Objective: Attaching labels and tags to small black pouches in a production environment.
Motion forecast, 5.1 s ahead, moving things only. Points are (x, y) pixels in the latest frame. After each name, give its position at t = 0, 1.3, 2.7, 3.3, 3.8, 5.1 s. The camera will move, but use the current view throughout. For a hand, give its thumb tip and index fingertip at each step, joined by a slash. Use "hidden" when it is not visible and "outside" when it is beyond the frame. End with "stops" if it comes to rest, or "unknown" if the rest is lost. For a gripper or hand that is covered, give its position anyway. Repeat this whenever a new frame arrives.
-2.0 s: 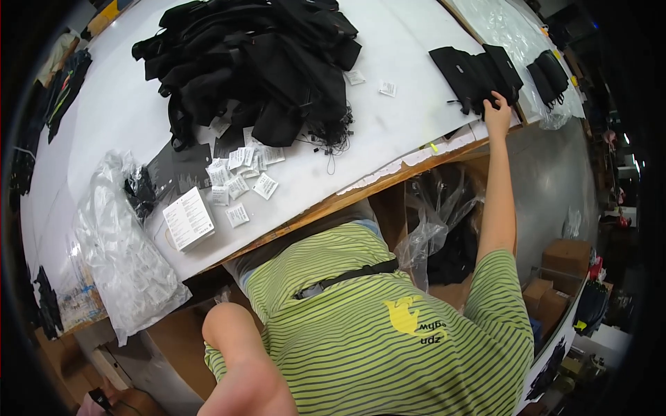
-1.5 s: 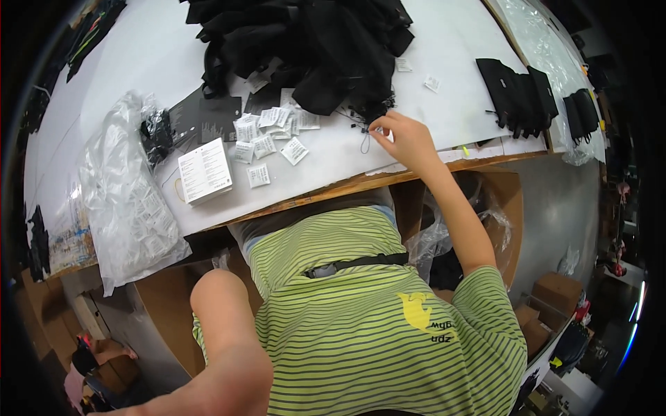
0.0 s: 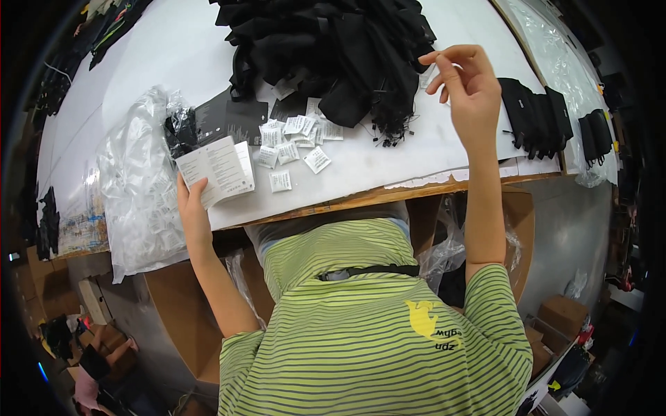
black zip pouch: hidden hidden (303, 37) (309, 78) (306, 90) (311, 113)
folded black and white hang tag: (211, 172) (321, 215) (377, 144) hidden hidden (360, 165)
black tag string: (425, 64) (335, 187) (364, 130) (331, 134) (355, 151) hidden
left hand: (201, 178)/(190, 162) (310, 184)/(323, 187) (314, 77)/(315, 65) (312, 138)/(309, 136) (332, 153)/(331, 153) (350, 183)/(345, 175)
right hand: (431, 60)/(434, 61) (341, 190)/(344, 184) (373, 128)/(370, 129) (341, 146)/(344, 141) (371, 137)/(373, 143) (340, 138)/(348, 147)

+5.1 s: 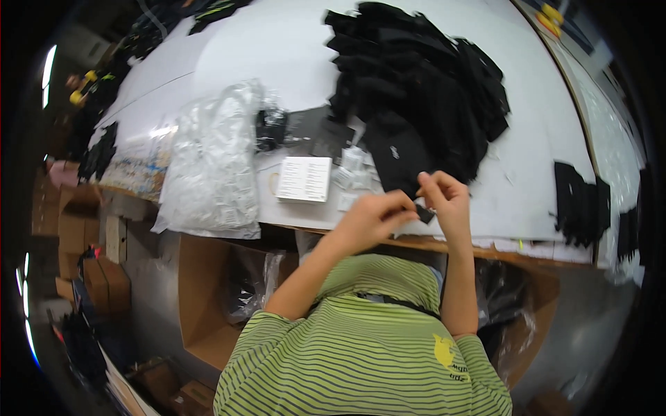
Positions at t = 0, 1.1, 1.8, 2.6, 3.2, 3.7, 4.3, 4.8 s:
black zip pouch: (398, 154) (395, 191) (392, 199) (372, 169) (331, 187) (372, 239) (384, 256) (404, 240)
folded black and white hang tag: (421, 211) (407, 244) (410, 246) (407, 223) (487, 183) (462, 171) hidden hidden
black tag string: hidden hidden hidden hidden (428, 192) (444, 220) hidden hidden
small white desiccant packet: (387, 196) (387, 196) (387, 196) (387, 196) (387, 196) (387, 196) (367, 210) (399, 205)
left hand: (412, 223)/(409, 215) (382, 208)/(387, 201) (381, 216)/(386, 209) (366, 203)/(366, 188) (318, 207)/(311, 197) (358, 256)/(353, 244) (390, 222)/(383, 220) (398, 214)/(394, 195)
right hand: (415, 182)/(418, 192) (410, 189)/(410, 181) (403, 195)/(404, 189) (418, 218)/(415, 210) (487, 192)/(481, 191) (467, 169)/(462, 181) (401, 278)/(407, 264) (423, 264)/(427, 257)

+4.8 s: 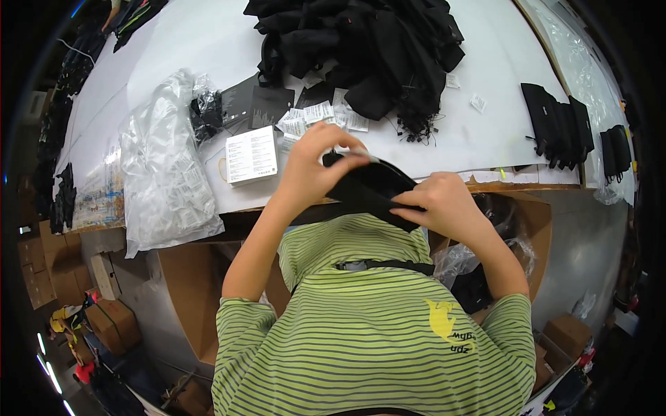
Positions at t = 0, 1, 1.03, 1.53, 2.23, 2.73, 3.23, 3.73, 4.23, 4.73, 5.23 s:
black zip pouch: (373, 191) (353, 179) (353, 178) (358, 180) (329, 147) (348, 165) (473, 121) (538, 116) (531, 114) stops
left hand: (359, 165)/(350, 145) (363, 182)/(361, 157) (364, 181)/(362, 157) (356, 166)/(368, 157) (303, 134)/(313, 127) (311, 171)/(291, 137) (240, 146)/(241, 135) (230, 148)/(212, 142) (236, 152)/(211, 150) (241, 156)/(216, 146) (241, 166)/(230, 152)
right hand: (400, 213)/(402, 204) (384, 124)/(381, 113) (385, 125)/(385, 113) (389, 147)/(392, 139) (364, 193)/(350, 170) (398, 165)/(397, 130) (507, 134)/(508, 123) (541, 136)/(555, 133) (430, 139)/(434, 136) (399, 121)/(404, 121) (405, 114)/(406, 112)

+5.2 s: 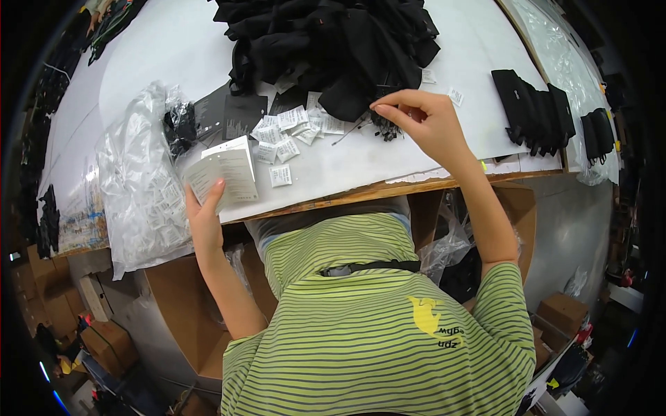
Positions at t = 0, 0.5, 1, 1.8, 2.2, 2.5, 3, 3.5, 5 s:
folded black and white hang tag: (222, 175) (257, 180) (294, 174) (315, 185) (327, 218) (337, 221) (345, 197) (351, 203) hidden
black tag string: (352, 127) (360, 148) (383, 94) (332, 164) (343, 191) (351, 204) (368, 189) (370, 201) hidden
left hand: (218, 179)/(206, 165) (284, 185)/(260, 165) (313, 176)/(301, 165) (325, 183)/(317, 179) (320, 189)/(327, 193) (342, 201)/(341, 200) (259, 414)/outside (329, 69)/(337, 50) (308, 175)/(306, 171)
right hand: (383, 113)/(384, 112) (360, 142)/(363, 136) (394, 92)/(398, 91) (337, 172)/(342, 166) (346, 193)/(349, 188) (353, 200)/(355, 200) (356, 190)/(356, 192) (360, 199)/(360, 201) (333, 183)/(333, 176)

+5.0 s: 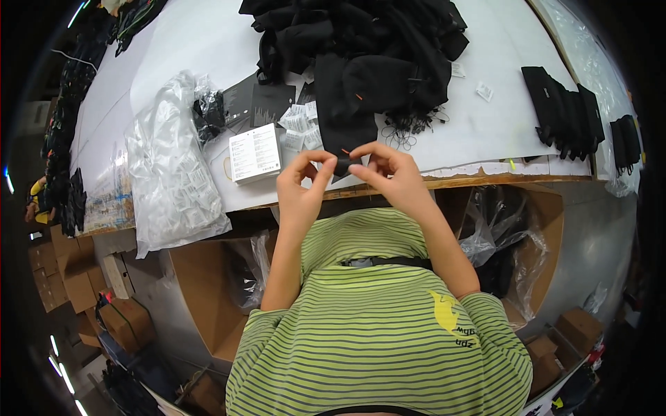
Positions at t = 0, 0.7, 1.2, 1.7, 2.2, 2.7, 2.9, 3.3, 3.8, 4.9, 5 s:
black zip pouch: (339, 114) (340, 117) (340, 119) (342, 122) (341, 129) (342, 165) (337, 166) (339, 173) (306, 143) (345, 224) (355, 213)
folded black and white hang tag: hidden hidden hidden (372, 194) (399, 204) (392, 205) (389, 205) (389, 213) (395, 172) (419, 129) (385, 159)
black tag string: hidden (365, 162) (361, 164) hidden hidden hidden hidden hidden hidden (412, 179) hidden
left hand: (332, 164)/(330, 160) (356, 170)/(353, 168) (357, 172)/(354, 170) (362, 192)/(357, 188) (353, 179)/(346, 164) (332, 179)/(337, 166) (330, 184)/(333, 168) (329, 188)/(330, 178) (293, 165)/(285, 156) (332, 246)/(326, 233) (337, 236)/(333, 220)
right hand: (357, 173)/(358, 167) (370, 155)/(375, 164) (365, 159)/(372, 169) (355, 168)/(369, 170) (370, 142)/(372, 138) (371, 164)/(371, 159) (368, 169)/(368, 165) (370, 161)/(368, 138) (396, 165)/(398, 160) (422, 128)/(425, 153) (394, 157)/(400, 169)

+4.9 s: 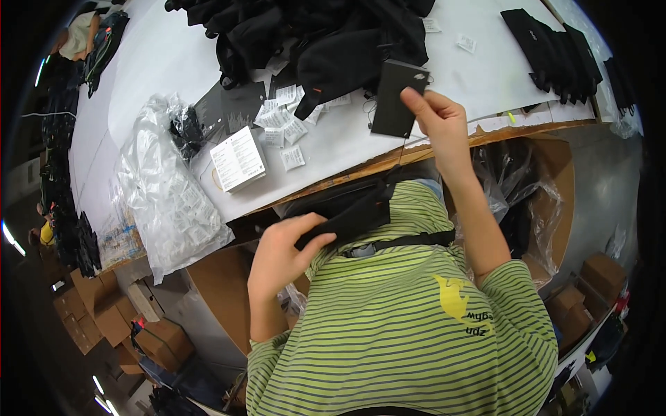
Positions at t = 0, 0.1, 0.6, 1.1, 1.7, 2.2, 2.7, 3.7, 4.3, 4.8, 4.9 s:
black zip pouch: (341, 213) (348, 202) (347, 204) (340, 186) (266, 176) (315, 198) (287, 180) (299, 193) (494, 37) (521, 32) (519, 33)
folded black and white hang tag: (399, 99) (367, 139) hidden hidden hidden hidden hidden hidden hidden hidden hidden
small white desiccant packet: (292, 158) (292, 158) (294, 145) (295, 129) hidden hidden hidden hidden hidden hidden hidden
left hand: (332, 239)/(324, 226) (335, 228)/(327, 212) (312, 169)/(306, 158) (297, 147)/(289, 142) (273, 165)/(269, 143) (328, 173)/(327, 153) (286, 148)/(296, 135) (293, 196)/(250, 160) (213, 179)/(206, 165) (226, 171)/(209, 168) (226, 170)/(212, 166)
right hand: (401, 96)/(411, 123) (376, 136)/(387, 146) (387, 221)/(393, 197) (399, 195)/(398, 183) (345, 179)/(350, 168) (334, 123)/(333, 110) (340, 186)/(340, 176) (369, 169)/(344, 139) (535, 68)/(534, 51) (514, 66)/(516, 58) (466, 83)/(466, 74)

